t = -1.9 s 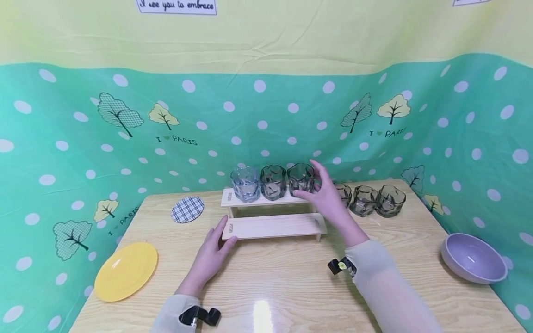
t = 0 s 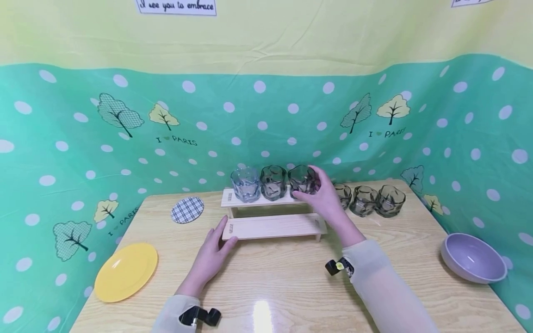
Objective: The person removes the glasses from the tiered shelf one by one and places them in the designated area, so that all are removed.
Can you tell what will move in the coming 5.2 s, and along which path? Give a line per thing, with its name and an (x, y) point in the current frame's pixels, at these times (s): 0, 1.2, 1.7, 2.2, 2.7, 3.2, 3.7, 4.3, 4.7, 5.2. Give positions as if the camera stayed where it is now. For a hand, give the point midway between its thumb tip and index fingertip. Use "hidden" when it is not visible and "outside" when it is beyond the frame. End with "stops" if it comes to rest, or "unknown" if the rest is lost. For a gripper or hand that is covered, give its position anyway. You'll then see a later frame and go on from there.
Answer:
smoky gray faceted glass: (302, 181) (325, 190) (342, 197) (350, 205) (347, 212) (345, 218) stops
right hand: (299, 178) (321, 188) (340, 195) (349, 204) (346, 210) (345, 216) (346, 218) (347, 219) (346, 219) (349, 209)

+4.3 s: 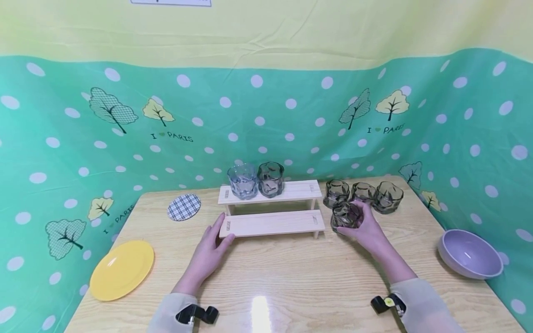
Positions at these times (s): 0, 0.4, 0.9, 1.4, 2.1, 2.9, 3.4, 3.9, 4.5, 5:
right hand: (345, 216) (344, 216) (348, 207) (324, 189) (290, 180) (271, 174) (267, 175) stops

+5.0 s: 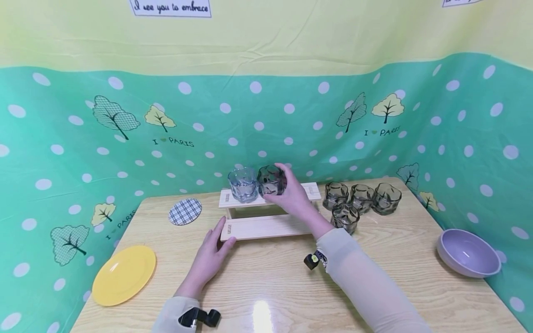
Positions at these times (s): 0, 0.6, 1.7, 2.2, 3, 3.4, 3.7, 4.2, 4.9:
smoky gray faceted glass: (271, 181) (274, 181) (304, 194) (326, 201) (372, 203) (379, 208) (382, 210) (379, 217) (376, 219)
right hand: (266, 180) (269, 180) (300, 193) (321, 198) (371, 200) (379, 204) (384, 206) (381, 217) (376, 219)

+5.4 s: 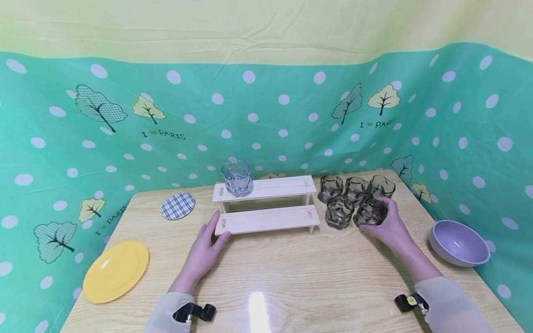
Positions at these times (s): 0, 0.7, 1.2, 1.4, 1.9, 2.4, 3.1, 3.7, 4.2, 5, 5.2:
right hand: (370, 213) (370, 211) (365, 195) (350, 188) (305, 180) (273, 179) (243, 174) (233, 175) stops

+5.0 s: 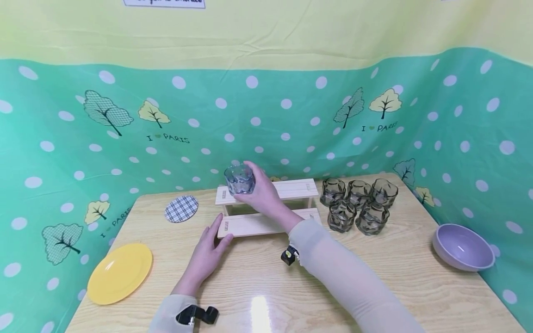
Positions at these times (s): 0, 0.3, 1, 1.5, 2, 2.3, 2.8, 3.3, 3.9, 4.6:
clear bluish faceted glass: (239, 180) (239, 180) (238, 181) (254, 182) (280, 190) (301, 194) (343, 198) (383, 199) (403, 204) (409, 210)
right hand: (235, 179) (235, 179) (233, 181) (248, 182) (275, 190) (297, 192) (341, 196) (382, 197) (402, 200) (414, 207)

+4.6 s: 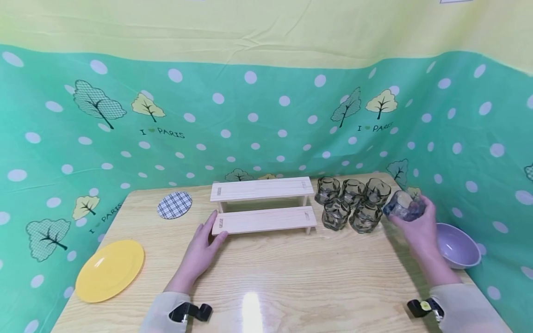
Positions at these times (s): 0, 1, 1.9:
right hand: (407, 206) (403, 218) (403, 215)

